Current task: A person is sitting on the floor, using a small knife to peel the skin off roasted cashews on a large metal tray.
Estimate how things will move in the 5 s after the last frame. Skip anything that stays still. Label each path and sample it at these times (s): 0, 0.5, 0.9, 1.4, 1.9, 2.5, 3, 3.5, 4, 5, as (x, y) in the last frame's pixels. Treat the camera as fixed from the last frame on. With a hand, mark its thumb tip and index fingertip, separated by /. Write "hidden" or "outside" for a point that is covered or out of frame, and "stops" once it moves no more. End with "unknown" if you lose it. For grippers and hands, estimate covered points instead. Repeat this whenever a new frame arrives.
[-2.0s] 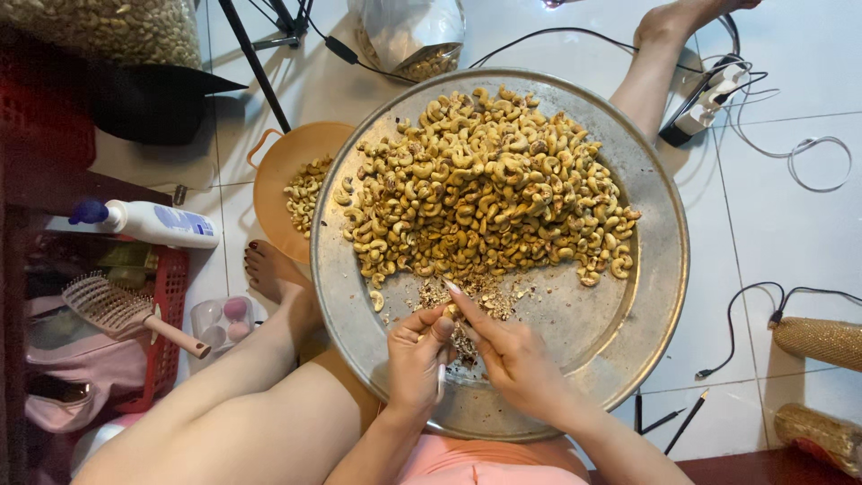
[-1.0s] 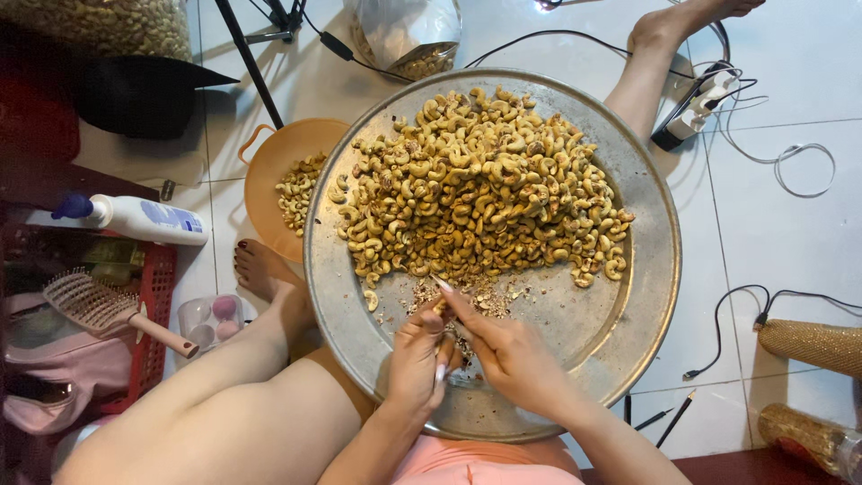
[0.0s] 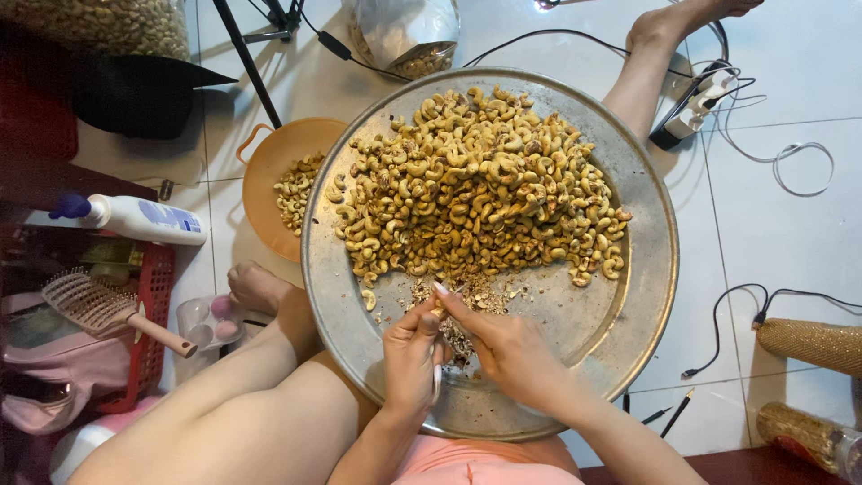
small knife: (446, 318) (444, 319) (448, 321) (449, 324) (451, 328) (444, 327) hidden hidden hidden (477, 323)
roasted cashew: (368, 298) (368, 298) (368, 298) (368, 298) (368, 298) (368, 298) (368, 298) hidden hidden (430, 315)
left hand: (428, 316)/(442, 298) (433, 317)/(437, 297) (432, 318)/(438, 299) (428, 315)/(448, 301) (432, 323)/(434, 302) (433, 316)/(436, 310) (329, 292)/(349, 309) (375, 308)/(361, 296) (409, 311)/(398, 306) (432, 307)/(443, 279)
right hand: (471, 335)/(441, 292) (460, 338)/(439, 291) (466, 341)/(440, 292) (474, 342)/(448, 297) (460, 343)/(441, 295) (487, 341)/(440, 304) (502, 323)/(481, 280) (479, 347)/(456, 309) (482, 352)/(457, 313) (479, 338)/(462, 291)

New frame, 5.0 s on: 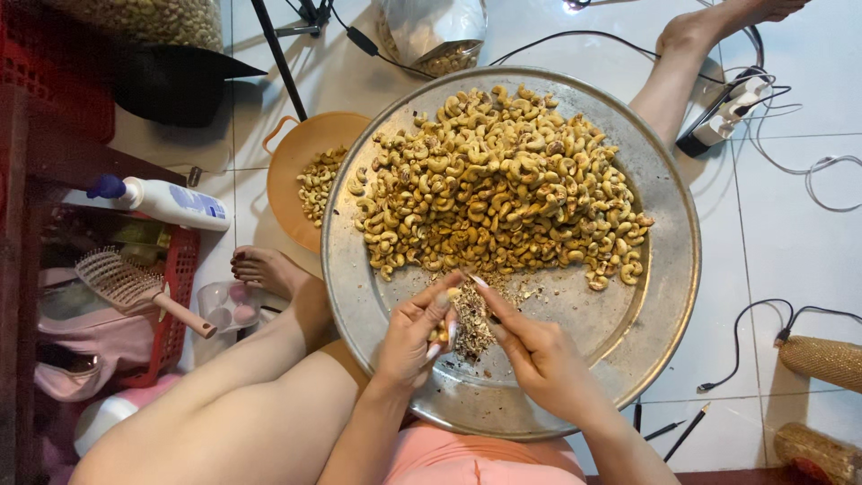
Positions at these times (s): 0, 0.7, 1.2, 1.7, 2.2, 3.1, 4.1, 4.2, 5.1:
small knife: (493, 319) (472, 322) (468, 323) hidden hidden hidden (480, 305) (479, 304) (494, 308)
roasted cashew: (446, 309) (456, 302) (454, 293) (445, 286) hidden hidden hidden hidden hidden
roasted cashew: hidden hidden hidden hidden hidden (460, 281) (472, 287) (471, 287) (482, 291)
left hand: (448, 300)/(461, 274) (442, 297)/(458, 326) (441, 292)/(463, 283) (434, 291)/(450, 275) (241, 145)/(252, 137) (450, 292)/(464, 274) (463, 302)/(472, 274) (463, 304)/(472, 276) (478, 315)/(481, 275)
right hand: (494, 334)/(479, 287) (484, 335)/(468, 290) (475, 340)/(468, 290) (476, 339)/(471, 288) (481, 346)/(469, 291) (476, 335)/(472, 283) (488, 315)/(482, 272) (484, 322)/(482, 271) (500, 321)/(487, 271)

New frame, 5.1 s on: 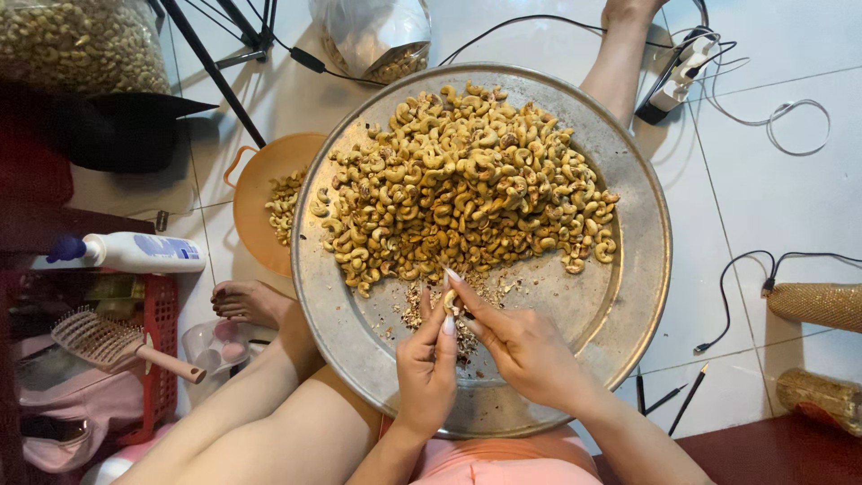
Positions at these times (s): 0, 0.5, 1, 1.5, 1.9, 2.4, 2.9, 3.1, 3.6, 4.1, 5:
roasted cashew: (450, 300) (449, 299) (451, 297) (423, 291) (425, 304) (455, 314) (453, 317) (456, 319) (457, 321) (455, 315) (449, 315)
left hand: (448, 325)/(446, 284) (449, 323)/(444, 281) (448, 318)/(452, 289) (423, 304)/(419, 285) (418, 299)/(430, 285) (453, 320)/(426, 265) (455, 321)/(422, 264) (450, 321)/(428, 268) (452, 323)/(426, 266) (452, 325)/(414, 264) (447, 322)/(402, 267)
right hand: (473, 327)/(453, 278) (472, 319)/(451, 275) (473, 317)/(453, 276) (488, 323)/(467, 277) (490, 324)/(469, 284) (484, 334)/(459, 291) (484, 332)/(454, 297) (487, 330)/(453, 298) (493, 335)/(456, 300) (487, 328)/(456, 296) (495, 332)/(454, 297)

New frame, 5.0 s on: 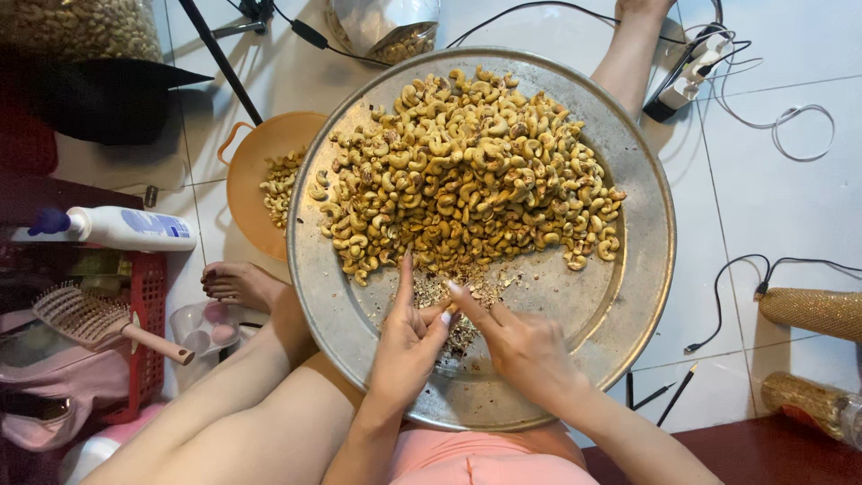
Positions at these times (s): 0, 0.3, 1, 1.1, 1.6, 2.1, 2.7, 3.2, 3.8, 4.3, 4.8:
small knife: hidden hidden (500, 315) (499, 320) (498, 305) (491, 314) (483, 324) (469, 316) (477, 318) (468, 308) hidden
roasted cashew: hidden hidden hidden (407, 263) (418, 316) (440, 302) (453, 306) (448, 311) (439, 304) (455, 294) hidden
left hand: (449, 316)/(404, 257) (423, 290)/(403, 253) (408, 264)/(405, 261) (401, 263)/(407, 259) (404, 283)/(430, 271) (445, 315)/(454, 287) (456, 318)/(461, 295) (457, 321)/(456, 297) (438, 318)/(448, 289) (438, 310)/(450, 289) (423, 288)/(441, 279)
right hand: (496, 328)/(457, 291) (509, 320)/(485, 280) (500, 329)/(480, 287) (499, 333)/(478, 292) (498, 320)/(477, 278) (505, 321)/(492, 264) (484, 333)/(470, 270) (478, 329)/(469, 280) (476, 325)/(466, 264) (477, 322)/(462, 275) (478, 316)/(463, 270)

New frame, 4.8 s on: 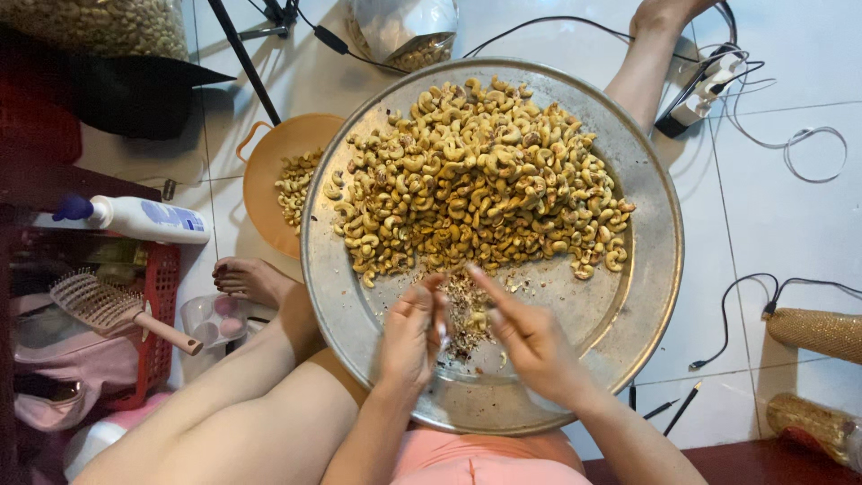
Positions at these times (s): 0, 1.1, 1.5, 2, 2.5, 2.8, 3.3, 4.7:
small knife: hidden (502, 315) (492, 308) (486, 312) (474, 323) (483, 322) (478, 330) (475, 320)
roasted cashew: hidden (449, 288) (450, 291) (457, 304) (461, 308) (463, 312) (462, 310) (457, 307)
left hand: (433, 287)/(450, 279) (449, 294)/(463, 274) (455, 299)/(462, 272) (456, 307)/(462, 278) (455, 318)/(471, 296) (459, 323)/(474, 301) (462, 323)/(471, 299) (467, 321)/(463, 294)
right hand: (487, 316)/(473, 271) (503, 324)/(489, 271) (501, 324)/(482, 277) (497, 329)/(477, 282) (486, 336)/(478, 272) stops

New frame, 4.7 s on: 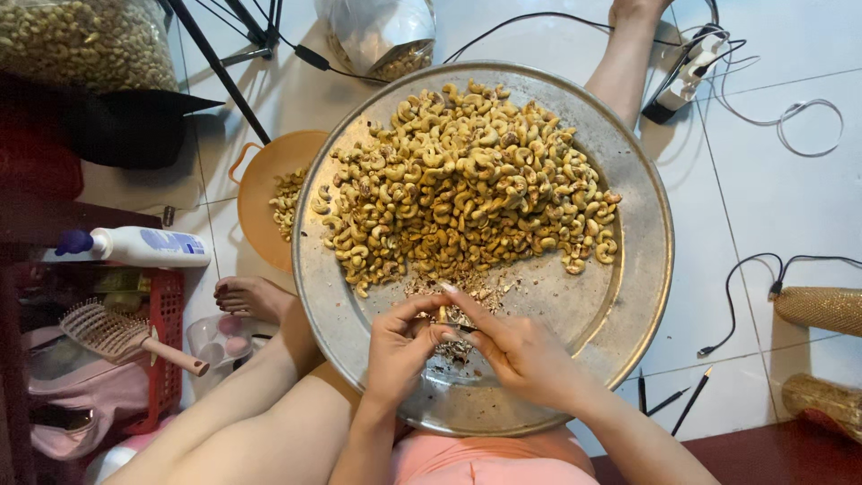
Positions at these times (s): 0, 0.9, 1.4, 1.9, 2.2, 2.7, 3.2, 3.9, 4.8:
small knife: (459, 326) (459, 326) (469, 321) (479, 330) (468, 332) (461, 332) (465, 329) (465, 329) (508, 313)
left hand: (453, 327)/(448, 301) (457, 330)/(460, 312) (459, 334)/(461, 315) (448, 322)/(442, 293) (454, 332)/(446, 304) (454, 336)/(443, 306) (462, 333)/(449, 305) (460, 334)/(452, 306) (422, 266)/(426, 261)
right hand: (470, 340)/(452, 289) (472, 339)/(461, 280) (472, 336)/(454, 285) (480, 335)/(466, 278) (474, 343)/(458, 287) (476, 341)/(448, 303) (476, 345)/(454, 298) (479, 343)/(455, 299) (509, 323)/(482, 292)

